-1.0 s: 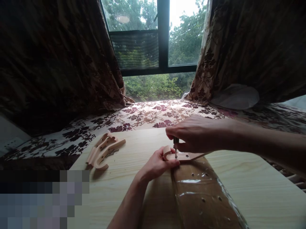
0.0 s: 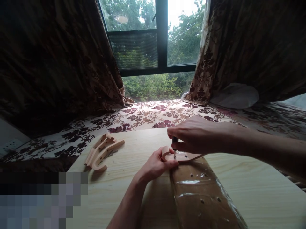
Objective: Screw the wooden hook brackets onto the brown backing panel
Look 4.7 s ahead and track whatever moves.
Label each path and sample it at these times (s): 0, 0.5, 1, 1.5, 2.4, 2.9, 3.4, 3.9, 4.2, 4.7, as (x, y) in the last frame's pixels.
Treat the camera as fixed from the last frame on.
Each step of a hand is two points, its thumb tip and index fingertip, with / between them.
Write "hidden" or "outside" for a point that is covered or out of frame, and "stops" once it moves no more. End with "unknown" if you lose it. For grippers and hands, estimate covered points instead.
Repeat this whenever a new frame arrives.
dark-handled screwdriver: (175, 142) (176, 143) (176, 143) (174, 142) (175, 150) (175, 147) (175, 146) (174, 145) (172, 149) (174, 147)
brown backing panel: (202, 196) (202, 195) (202, 195) (202, 195) (202, 195) (201, 194) (198, 187) (200, 188) stops
right hand: (175, 144)/(179, 143) (178, 144)/(179, 144) (179, 145)/(179, 144) (173, 144)/(178, 143) (172, 144)/(179, 144) (180, 145)/(182, 149) (184, 147)/(187, 150) (174, 145)/(178, 145) (168, 144)/(176, 146) (169, 141)/(177, 142)

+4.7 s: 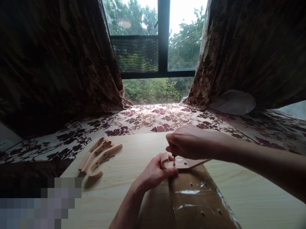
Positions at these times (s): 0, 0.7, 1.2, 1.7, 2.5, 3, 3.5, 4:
dark-handled screwdriver: (174, 155) (174, 152) (172, 156) (175, 154) (176, 153) (175, 153) (175, 154) (176, 148)
brown backing panel: (201, 201) (196, 192) (196, 191) (200, 198) (200, 200) (201, 202) (204, 207) (204, 208)
right hand: (170, 148)/(177, 149) (174, 146)/(177, 149) (170, 150)/(173, 152) (176, 149)/(180, 153) (173, 145)/(180, 147) (173, 147)/(179, 149) (172, 148)/(177, 150) (166, 143)/(175, 146)

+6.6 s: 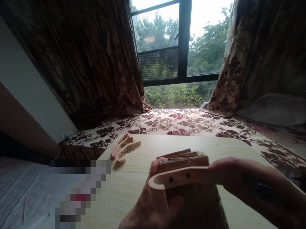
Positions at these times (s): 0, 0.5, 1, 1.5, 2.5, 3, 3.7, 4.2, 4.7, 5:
dark-handled screwdriver: (262, 191) (207, 137) (171, 134) (166, 139) (165, 149) (166, 148) (166, 149) (167, 148) stops
brown backing panel: (193, 199) (184, 180) (182, 177) (187, 180) (193, 184) (192, 184) (192, 182) (193, 187) stops
wooden hook bracket: (184, 177) (174, 151) (172, 152) (172, 153) (176, 159) stops
left hand: (170, 199)/(155, 167) (175, 162)/(175, 150) (168, 159)/(161, 148) (169, 160)/(162, 150) (171, 162)/(168, 160) stops
right hand: (227, 188)/(215, 171) (197, 138)/(192, 133) (166, 127)/(169, 130) (160, 133)/(162, 134) (161, 146)/(160, 144) (162, 143)/(164, 141) (160, 140)/(166, 144) (161, 140)/(165, 142) (163, 140)/(167, 143) (163, 139)/(169, 142)

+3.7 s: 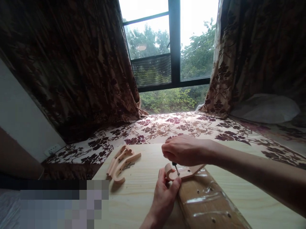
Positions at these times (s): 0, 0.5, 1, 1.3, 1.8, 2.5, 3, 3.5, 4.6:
brown backing panel: (208, 202) (211, 209) (210, 205) (210, 206) (212, 209) (215, 215) (216, 216) (216, 215) (219, 223)
right hand: (167, 153)/(174, 157) (168, 153)/(172, 155) (170, 152)/(175, 155) (171, 152)/(176, 154) (176, 157)/(177, 157) (174, 154)/(178, 157) (177, 155)/(177, 160) (176, 156)/(176, 158) (177, 160)/(178, 160)

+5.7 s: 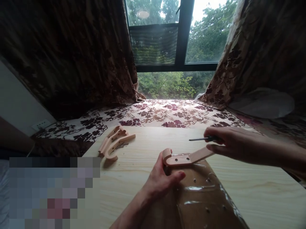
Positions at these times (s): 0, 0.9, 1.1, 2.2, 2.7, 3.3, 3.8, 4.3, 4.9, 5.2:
dark-handled screwdriver: (208, 139) (216, 140) (206, 143) (193, 149) (193, 144) (193, 146) (179, 148) (176, 150) stops
brown backing panel: (205, 197) (207, 195) (205, 195) (204, 190) (204, 191) (206, 193) (206, 197) (206, 196) (206, 197) (208, 199)
left hand: (182, 172)/(173, 154) (185, 174)/(176, 158) (184, 175)/(175, 159) (185, 174)/(175, 159) (185, 174)/(176, 159) (185, 174)/(177, 160) (186, 175)/(177, 160) (185, 176)/(177, 159) stops
right hand: (209, 147)/(207, 145) (215, 146)/(208, 143) (210, 145)/(206, 146) (199, 146)/(199, 155) (204, 142)/(199, 145) (197, 140)/(201, 144) (180, 142)/(185, 146) (176, 146)/(182, 149) (170, 143)/(178, 145) (170, 140)/(177, 142)

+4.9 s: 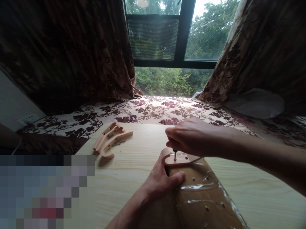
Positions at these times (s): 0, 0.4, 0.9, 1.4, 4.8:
dark-handled screwdriver: (175, 150) (176, 148) (178, 146) (213, 145) (253, 156)
brown backing panel: (205, 195) (207, 198) (207, 204) (205, 200) (204, 204)
wooden hook bracket: (183, 159) (184, 158) (185, 161) (185, 159) (189, 156)
wooden hook bracket: (114, 142) (114, 142) (114, 142) (114, 142) (144, 143)
left hand: (185, 174)/(178, 156) (185, 175)/(177, 156) (187, 174)/(177, 158) (191, 181)/(184, 157) (149, 145)/(146, 150)
right hand: (171, 141)/(179, 143) (171, 139)/(177, 141) (174, 139)/(181, 143) (208, 154)/(201, 148) (228, 150)/(220, 145)

